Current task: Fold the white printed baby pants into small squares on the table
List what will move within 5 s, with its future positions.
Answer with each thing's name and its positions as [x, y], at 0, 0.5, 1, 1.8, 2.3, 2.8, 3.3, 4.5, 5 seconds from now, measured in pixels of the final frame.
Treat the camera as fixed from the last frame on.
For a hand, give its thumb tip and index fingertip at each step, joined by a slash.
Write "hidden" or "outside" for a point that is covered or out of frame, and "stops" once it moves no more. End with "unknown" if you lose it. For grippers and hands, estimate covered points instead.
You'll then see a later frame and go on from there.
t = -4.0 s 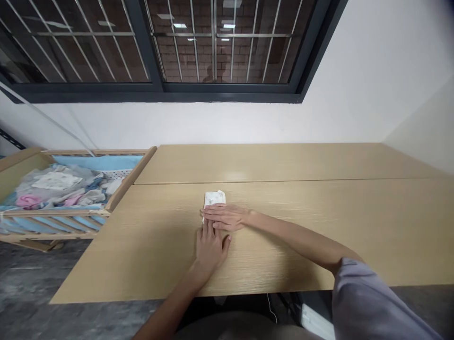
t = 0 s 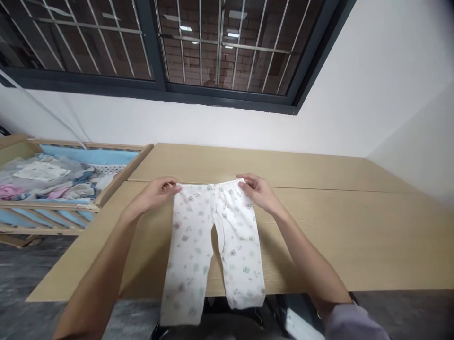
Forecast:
white printed baby pants: [214, 236] [216, 222] [216, 224] [214, 224] [203, 224] [197, 231] stops
left hand: [184, 187]/[182, 189] [198, 182]/[196, 182] [208, 187]/[204, 182] [257, 268]/[252, 272] [211, 263]/[205, 284] [176, 275]/[174, 294] [184, 278]/[183, 270] [193, 313]/[201, 277] [189, 288]/[192, 272]

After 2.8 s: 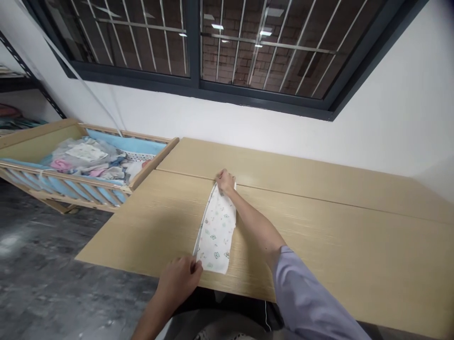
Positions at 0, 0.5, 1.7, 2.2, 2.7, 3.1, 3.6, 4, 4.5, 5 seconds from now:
white printed baby pants: [216, 225] [217, 222] [217, 222] [217, 222] [221, 229] [227, 221] [221, 207] stops
left hand: [196, 262]/[192, 279] [205, 266]/[203, 259] [208, 301]/[217, 269] [208, 277]/[211, 263] [200, 289]/[211, 284] [210, 256]/[218, 251] [217, 188]/[219, 187] [225, 210]/[222, 199] [225, 238]/[221, 224] [222, 239]/[221, 224]
right hand: [219, 179]/[219, 176] [205, 207]/[202, 197] [214, 201]/[209, 190] [218, 206]/[214, 194] [226, 297]/[219, 284] [240, 260]/[233, 259] [232, 189]/[227, 188] [227, 193]/[225, 185] [215, 215]/[207, 205] [219, 203]/[213, 191]

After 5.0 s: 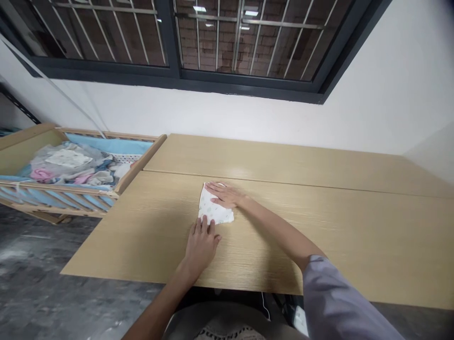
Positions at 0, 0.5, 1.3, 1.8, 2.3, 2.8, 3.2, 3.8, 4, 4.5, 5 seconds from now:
white printed baby pants: [216, 204] [216, 204] [218, 196] [217, 198] [217, 197] [218, 196] [220, 190] [217, 207] stops
left hand: [217, 236]/[214, 222] [202, 223]/[207, 220] [205, 188]/[206, 189] [213, 192]/[207, 181] [218, 201]/[210, 186] [218, 212]/[213, 192] [208, 196]/[212, 189] [213, 213]/[207, 208] [214, 215]/[208, 210] [233, 235]/[225, 224] [230, 233]/[223, 215]
right hand: [211, 200]/[205, 189] [224, 221]/[221, 214] [228, 188]/[227, 186] [223, 193]/[225, 181] [218, 208]/[221, 188] [226, 211]/[225, 190] [230, 195]/[226, 185] [217, 194]/[217, 184] [216, 194]/[216, 185] [214, 224]/[201, 215] [217, 197]/[211, 186]

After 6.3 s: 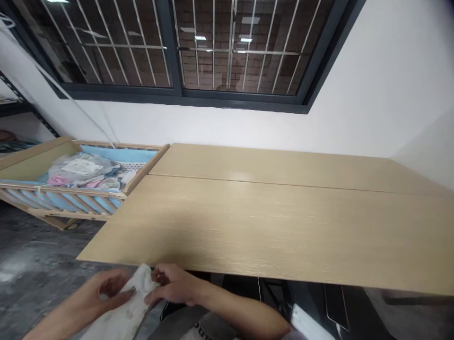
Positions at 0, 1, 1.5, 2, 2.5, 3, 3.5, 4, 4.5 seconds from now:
white printed baby pants: hidden [148, 314] [113, 314] [175, 241] [216, 222] [219, 212] [219, 213] [213, 211] [202, 218]

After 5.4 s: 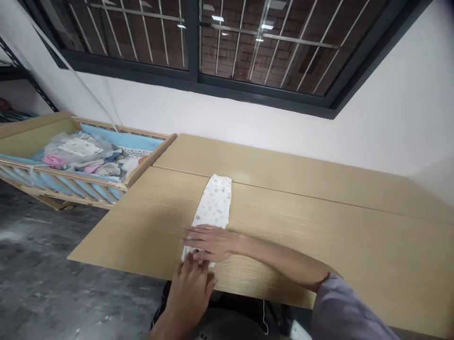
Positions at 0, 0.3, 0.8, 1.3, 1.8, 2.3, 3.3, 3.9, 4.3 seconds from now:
white printed baby pants: [211, 217] [211, 217] [211, 217] [214, 217] [217, 235] [220, 213] [220, 206] stops
left hand: [209, 278]/[209, 263] [208, 280]/[207, 261] [210, 279]/[207, 263] [197, 264]/[197, 263] [192, 294]/[203, 296] [211, 216]/[215, 212] [226, 242]/[216, 230] [223, 242]/[218, 224] [222, 239]/[218, 225]
right hand: [194, 259]/[181, 242] [203, 224]/[194, 210] [214, 185]/[211, 175] [213, 271]/[208, 259] [225, 297]/[219, 289] [230, 217]/[226, 210] [206, 226]/[196, 212] [214, 203]/[206, 193] [219, 197]/[215, 184]

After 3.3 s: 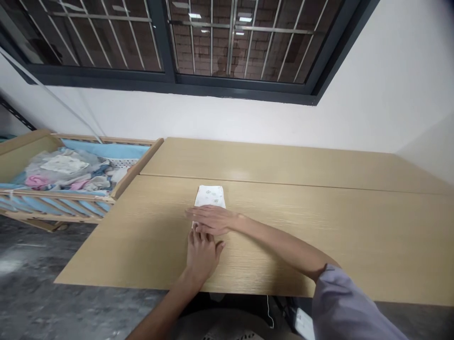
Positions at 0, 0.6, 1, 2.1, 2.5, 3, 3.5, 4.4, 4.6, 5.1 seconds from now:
white printed baby pants: [209, 207] [209, 207] [209, 207] [212, 204] [214, 201] [213, 201] [213, 201] [214, 196] [216, 205] [215, 211]
left hand: [220, 242]/[210, 232] [218, 243]/[211, 226] [216, 241]/[211, 226] [200, 199]/[201, 201] [201, 193]/[203, 193] [218, 209]/[210, 192] [212, 214]/[204, 194] [203, 202]/[204, 198] [209, 212]/[203, 202] [210, 218]/[203, 215]
right hand: [198, 229]/[186, 217] [205, 205]/[197, 196] [210, 198]/[204, 185] [224, 200]/[222, 202] [225, 193]/[224, 190] [213, 207]/[211, 192] [220, 210]/[223, 191] [223, 194]/[224, 182] [221, 193]/[222, 181] [216, 198]/[218, 189]

